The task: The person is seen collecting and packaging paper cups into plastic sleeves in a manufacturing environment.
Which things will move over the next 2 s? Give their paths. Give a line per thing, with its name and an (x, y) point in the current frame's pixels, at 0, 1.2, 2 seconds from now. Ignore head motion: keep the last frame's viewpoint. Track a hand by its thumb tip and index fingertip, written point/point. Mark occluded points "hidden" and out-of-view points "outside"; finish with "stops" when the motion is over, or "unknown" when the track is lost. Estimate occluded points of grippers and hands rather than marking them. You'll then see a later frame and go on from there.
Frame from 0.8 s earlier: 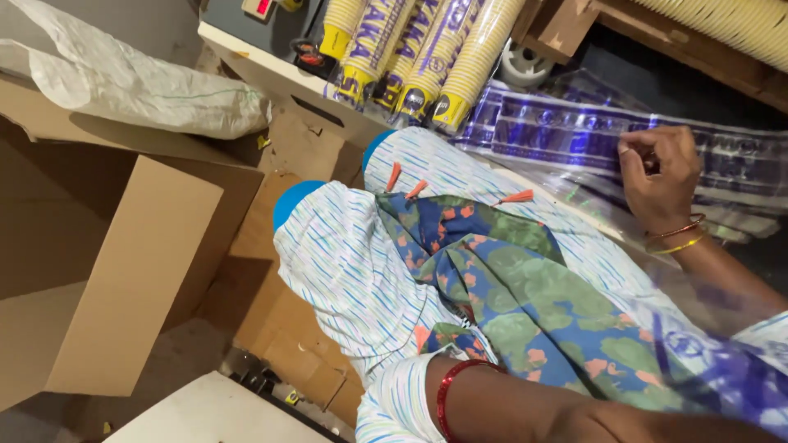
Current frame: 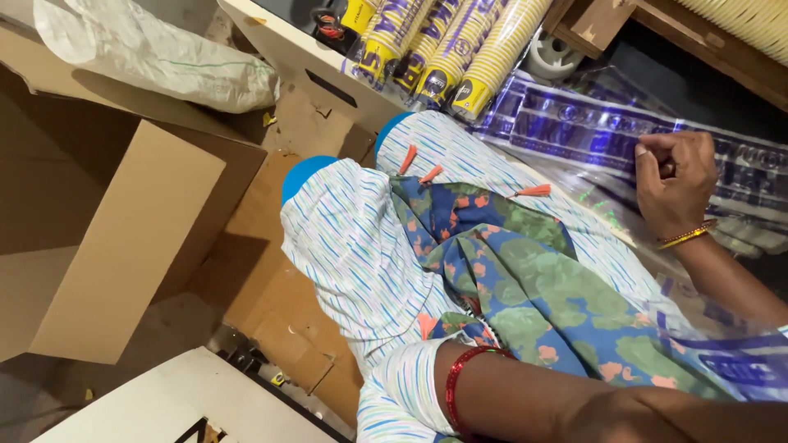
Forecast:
clear plastic sleeve with purple print: (729, 351) (577, 193) (577, 156)
long stack of yellow paper cups: (745, 21) (786, 26) outside
left hand: (500, 283)/(512, 272) (522, 113)/(514, 113) (526, 115)/(512, 121)
right hand: (645, 149)/(645, 150) outside outside

